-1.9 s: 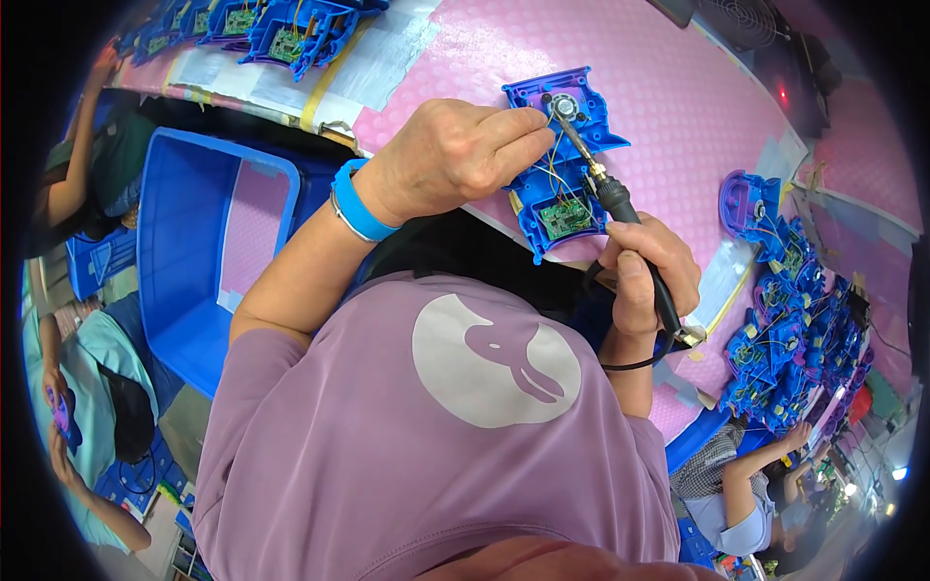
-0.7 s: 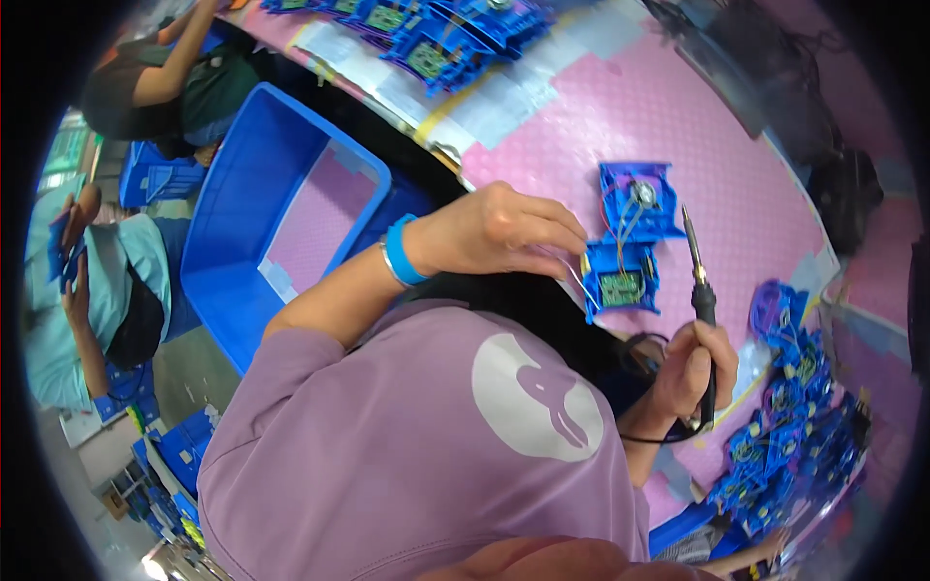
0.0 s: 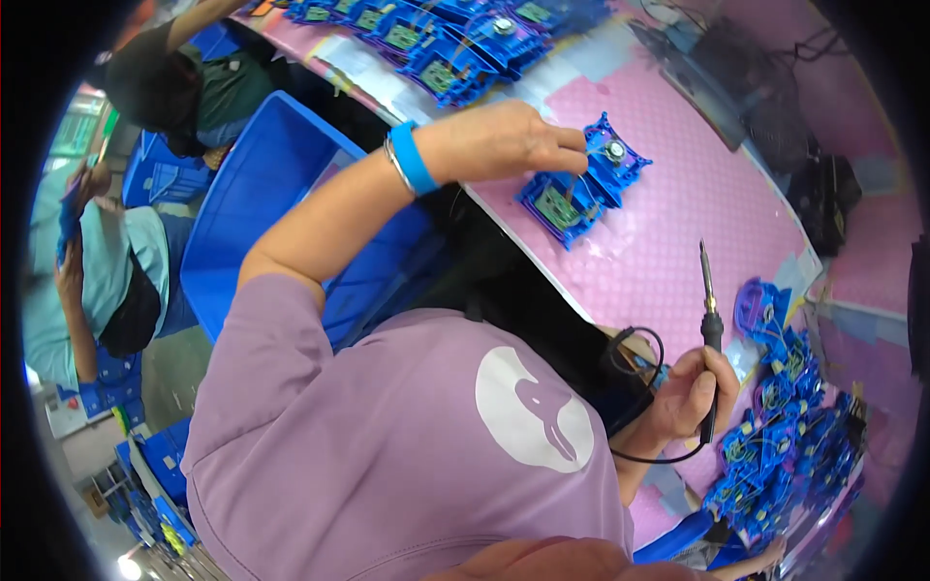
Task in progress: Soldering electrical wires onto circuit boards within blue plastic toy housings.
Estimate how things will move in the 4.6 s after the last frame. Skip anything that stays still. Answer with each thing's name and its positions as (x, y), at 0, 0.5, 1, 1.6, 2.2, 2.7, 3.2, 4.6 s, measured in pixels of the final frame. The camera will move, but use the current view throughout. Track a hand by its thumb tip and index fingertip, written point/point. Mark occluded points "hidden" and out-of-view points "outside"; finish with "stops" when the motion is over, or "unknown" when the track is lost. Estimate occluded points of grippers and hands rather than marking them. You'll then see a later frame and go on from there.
soldering iron: (712, 328) (706, 314) (694, 296) (678, 247) (705, 277) (773, 388) (788, 416) (732, 281)
blue toy housing with circuit board: (584, 180) (531, 107) (488, 80) stops
blue toy housing with circuit board: (769, 327) (769, 327) (769, 327) (769, 327) (769, 327) (769, 327) (771, 328) (645, 248)
thin solder wire: hidden hidden hidden (634, 244) hidden hidden (755, 372) (616, 279)
left hand: (541, 155)/(575, 160) (501, 81)/(524, 83) (463, 58)/(487, 60) (616, 298)/(618, 293) (641, 318)/(629, 338) (695, 289)/(717, 294) (742, 353)/(765, 352) (604, 232)/(634, 253)
right hand: (707, 378)/(712, 344) (703, 361)/(708, 331) (693, 344)/(697, 317) (654, 284)/(657, 262) (677, 303)/(688, 293) (735, 392)/(750, 391) (761, 413)/(776, 416) (687, 308)/(721, 286)

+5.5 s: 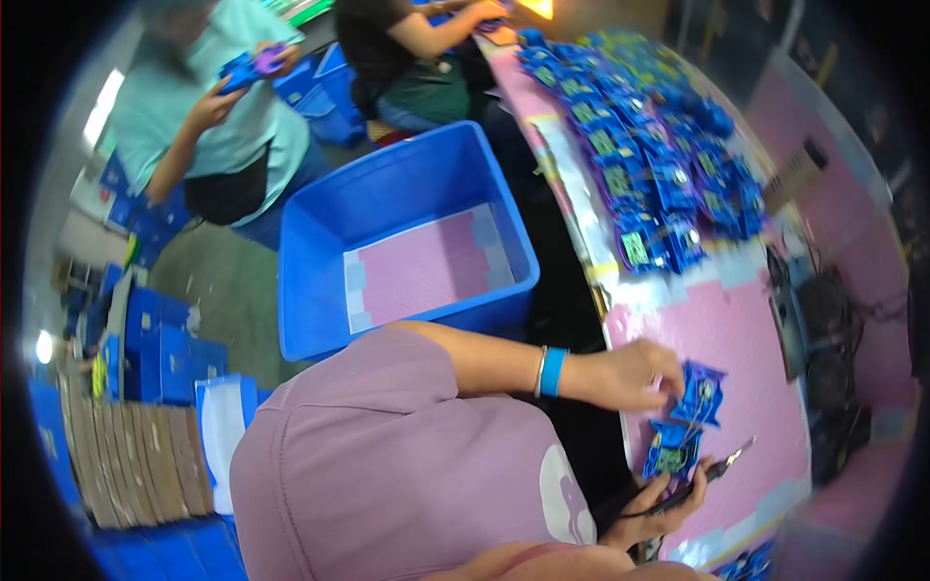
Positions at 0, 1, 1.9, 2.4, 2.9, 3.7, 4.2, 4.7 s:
thin solder wire: hidden hidden hidden hidden hidden (304, 165) (295, 200) (395, 248)
left hand: (661, 396)/(675, 393) (660, 421)/(685, 410) (638, 436)/(640, 444) (634, 428)/(634, 442) (319, 71)/(311, 67) (259, 58)/(253, 57) (257, 86)/(249, 88) (396, 174)/(389, 170)

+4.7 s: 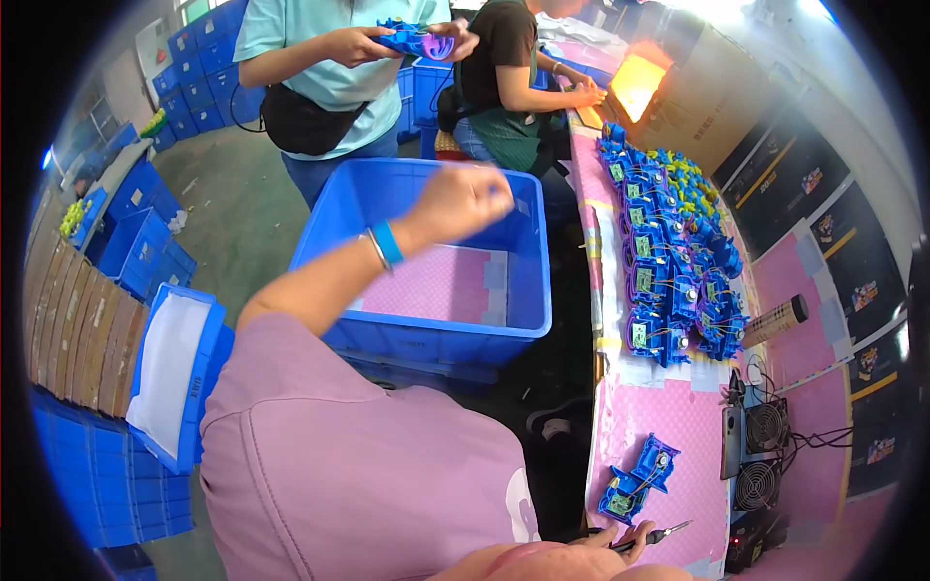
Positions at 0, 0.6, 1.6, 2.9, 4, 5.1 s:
soldering iron: (655, 536) (653, 538) hidden (650, 543) (655, 533) (636, 504)
thin solder wire: (461, 257) (590, 417) (578, 446) (571, 456) (642, 467) (649, 447)
left hand: (507, 201)/(502, 194) (587, 412)/(579, 414) (573, 433)/(562, 439) (565, 443)/(554, 450) (634, 455)/(651, 465) (638, 443)/(643, 437)

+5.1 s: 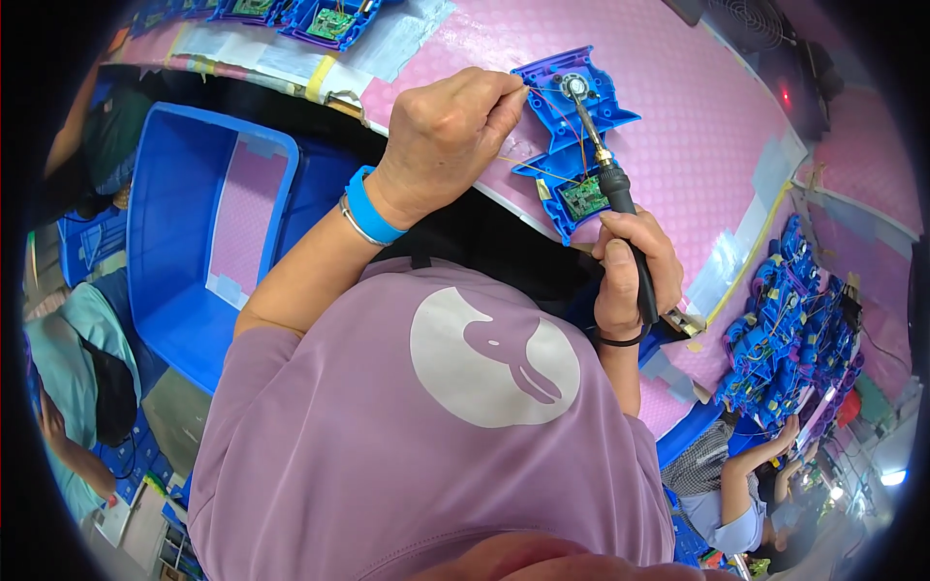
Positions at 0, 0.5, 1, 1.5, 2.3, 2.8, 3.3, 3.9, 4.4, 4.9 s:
soldering iron: (613, 183) (607, 176) (618, 172) (603, 160) (605, 161) (632, 170) (652, 181) (602, 158) (612, 159) (617, 165)
left hand: (520, 101)/(514, 91) (524, 102)/(519, 92) (514, 98)/(513, 85) (508, 99)/(506, 86) (516, 104)/(508, 98) (492, 88)/(494, 70) (523, 120)/(545, 106) (514, 123)/(528, 108) stops
right hand: (606, 245)/(608, 218) (608, 236)/(604, 206) (625, 236)/(618, 211) (617, 213)/(607, 192) (620, 219)/(611, 189) (637, 235)/(629, 204) (662, 252)/(653, 214) (614, 214)/(605, 183) (623, 221)/(616, 187) (626, 229)/(619, 200)

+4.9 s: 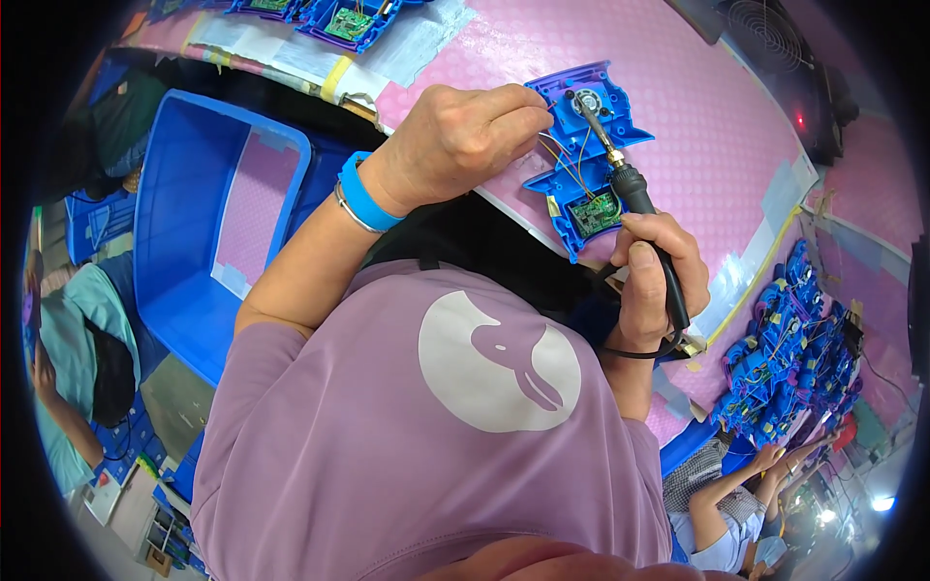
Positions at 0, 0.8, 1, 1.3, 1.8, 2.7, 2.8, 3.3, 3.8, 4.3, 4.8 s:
soldering iron: (629, 184) (657, 199) (653, 199) (638, 191) (633, 184) (652, 198) (650, 197) (654, 200) (668, 210) (718, 233) (724, 248)
blue toy housing with circuit board: (587, 160) (589, 159) (589, 158) (583, 156) (584, 156) (584, 156) (583, 156) (584, 157) (586, 161) (594, 156) (475, 36)
left hand: (525, 134)/(541, 122) (528, 147)/(570, 148) (538, 165)/(567, 160) (545, 145)/(572, 132) (538, 145)/(568, 127) (541, 147)/(572, 129) (539, 148)/(572, 128) (540, 146)/(570, 129) (552, 160)/(578, 137) (551, 188)/(582, 173) (454, 20)/(466, 24)
right hand: (634, 249)/(629, 219) (659, 268)/(658, 228) (658, 269)/(655, 229) (647, 257)/(640, 222) (643, 245)/(635, 218) (655, 264)/(652, 227) (653, 263)/(650, 230) (658, 265)/(653, 234) (672, 262)/(667, 237) (720, 285)/(710, 260) (726, 301)/(718, 275)

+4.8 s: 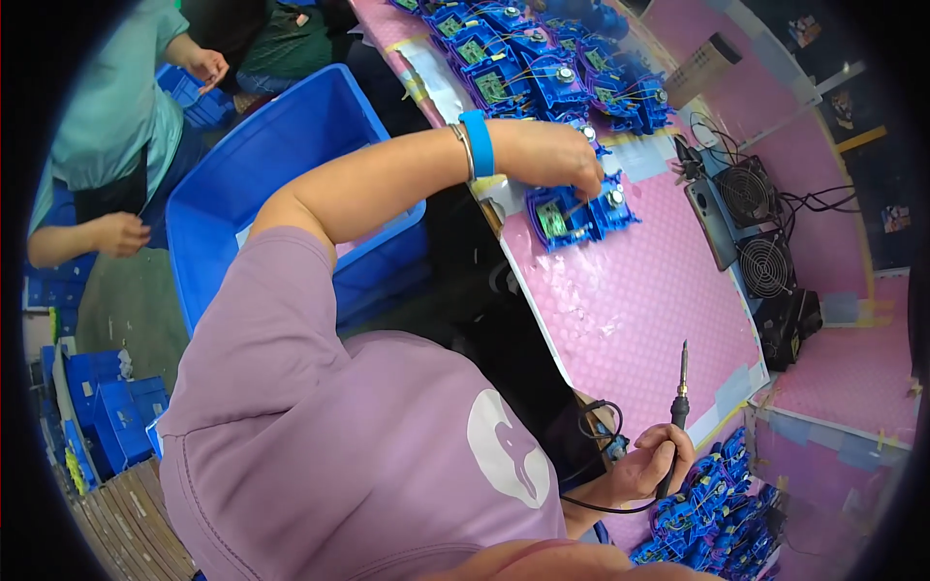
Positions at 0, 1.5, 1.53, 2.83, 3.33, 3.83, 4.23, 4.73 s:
soldering iron: (680, 408) (638, 274) (645, 289) (684, 396) (690, 392) (694, 379) (708, 349) (706, 378)
blue toy housing with circuit board: (580, 211) (564, 160) stops
pile of blue toy housings: (712, 516) (712, 516) (712, 516) (673, 474) (661, 470) (663, 479) (659, 468) (668, 479)
left hand: (577, 194)/(581, 200) (588, 319)/(588, 302) (594, 334)/(595, 317) (648, 431)/(666, 411) (660, 426)/(670, 406) (666, 408)/(671, 392) (681, 388)/(686, 365) (684, 412)/(689, 395)
right hand: (672, 445)/(670, 427) (704, 510)/(734, 508) (709, 522)/(737, 522) (691, 567)/(694, 564) (677, 570)/(680, 564) (672, 561)/(674, 552) outside/(688, 570) (700, 557)/(717, 537)

